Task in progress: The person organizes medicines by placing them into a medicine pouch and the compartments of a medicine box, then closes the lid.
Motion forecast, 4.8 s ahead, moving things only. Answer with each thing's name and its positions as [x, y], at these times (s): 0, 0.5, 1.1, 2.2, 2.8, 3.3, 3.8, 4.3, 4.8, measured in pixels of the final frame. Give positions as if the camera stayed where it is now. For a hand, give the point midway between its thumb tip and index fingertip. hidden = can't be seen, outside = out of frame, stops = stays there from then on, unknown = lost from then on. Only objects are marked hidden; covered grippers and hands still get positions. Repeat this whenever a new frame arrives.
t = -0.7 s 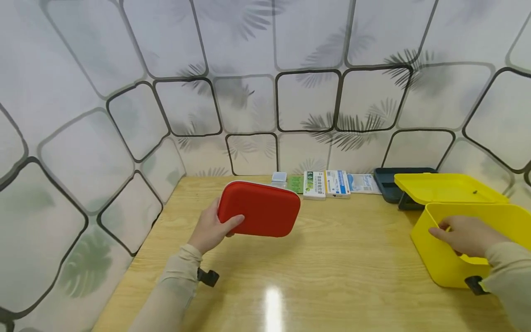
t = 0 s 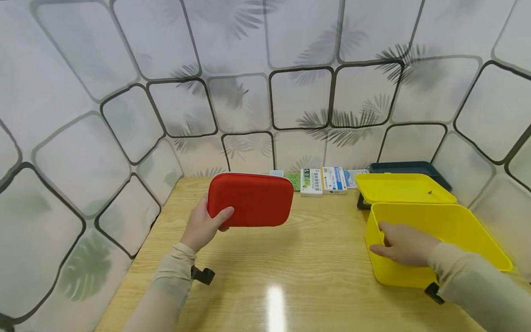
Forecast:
red first-aid pouch: [251, 199] [260, 197] [256, 191] [301, 218] [300, 218] [303, 223] [298, 234] [300, 241] [302, 237]
yellow storage box with hinged lid: [425, 231] [364, 239] [324, 235] [306, 228] stops
left hand: [230, 203] [238, 200] [236, 196] [273, 213] [274, 217] [270, 210] [269, 218] [270, 223] [274, 217]
right hand: [373, 245] [313, 257] [268, 249] [335, 226] [321, 207] [326, 220] [317, 242] [296, 240] [289, 240]

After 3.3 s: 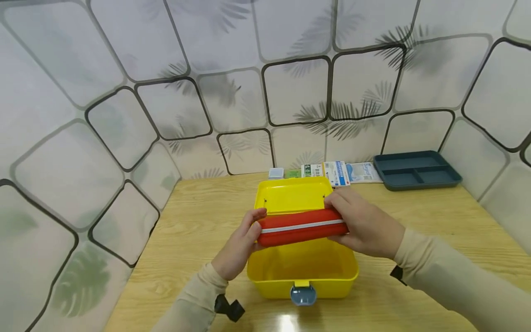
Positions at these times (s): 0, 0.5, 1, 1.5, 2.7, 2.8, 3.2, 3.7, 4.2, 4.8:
red first-aid pouch: [301, 227] [297, 239] [299, 246] [301, 241] [308, 253] [309, 255] [308, 259] stops
yellow storage box with hinged lid: [301, 249] [301, 249] [301, 249] [301, 249] [301, 249] [301, 249] [301, 249] [301, 249] [301, 249] [305, 235]
left hand: [266, 214] [266, 223] [267, 227] [271, 221] [277, 248] [277, 248] [276, 248] [275, 248] [276, 250] [260, 216]
right hand: [326, 223] [318, 246] [295, 246] [288, 245] [292, 259] [291, 262] [292, 264] [290, 264] [303, 247] [337, 205]

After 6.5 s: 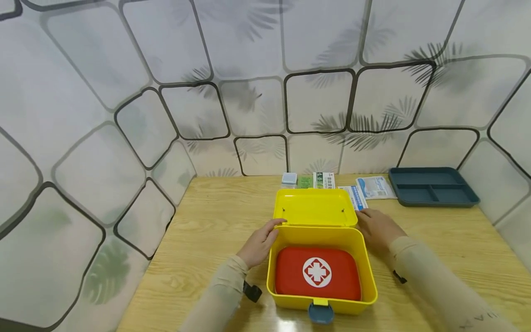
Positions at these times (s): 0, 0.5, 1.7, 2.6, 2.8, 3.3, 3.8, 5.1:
blue and white medicine carton: [354, 198] [367, 221] [357, 215] [321, 276] [321, 275] [319, 277] [318, 281] [314, 283]
right hand: [354, 218] [369, 239] [366, 220] [326, 282] [326, 282] [326, 283] [328, 286] [344, 207]

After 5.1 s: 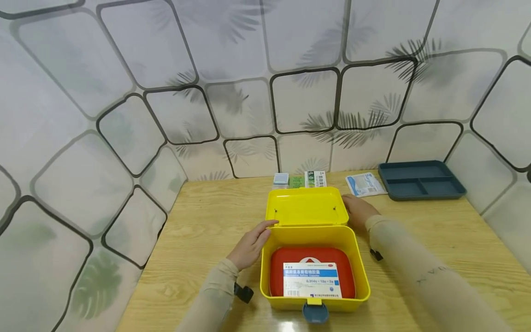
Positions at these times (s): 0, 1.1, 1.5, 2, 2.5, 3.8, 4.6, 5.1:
green and white medicine carton: [315, 179] [334, 191] [340, 195] [358, 216] [360, 216] [340, 208] [304, 261] [309, 265]
left hand: [274, 226] [269, 229] [269, 229] [269, 228] [269, 241] [271, 268] [275, 253] unknown

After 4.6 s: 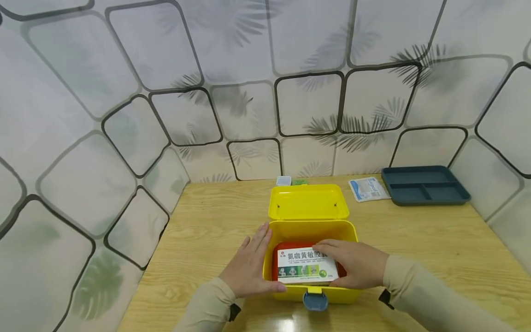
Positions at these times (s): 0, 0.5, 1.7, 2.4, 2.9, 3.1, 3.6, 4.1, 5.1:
white and blue surgical packet: [368, 189] [368, 189] [368, 189] [366, 194] [366, 215] [367, 219] [369, 220] [369, 219] [371, 185]
right hand: [319, 266] [325, 270] [365, 204] [361, 210] [368, 229] [374, 223] [382, 221] [377, 219] [386, 186]

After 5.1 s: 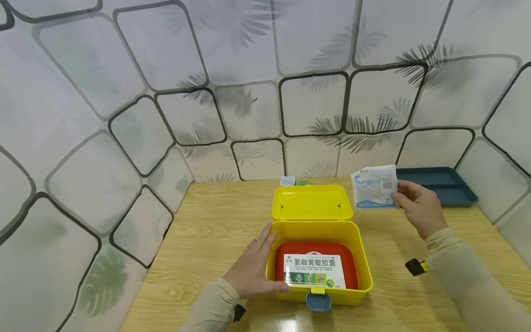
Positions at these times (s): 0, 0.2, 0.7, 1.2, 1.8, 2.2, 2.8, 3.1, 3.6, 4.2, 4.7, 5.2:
white and blue surgical packet: [375, 186] [368, 184] [331, 215] [313, 229] [311, 234] [312, 235] [310, 235] [308, 237] [306, 239] [307, 236] [312, 236] [312, 236]
right hand: [391, 187] [385, 187] [347, 212] [320, 229] [311, 233] [309, 234] [307, 236] [306, 238] [306, 238] [307, 234] [316, 221] [356, 223]

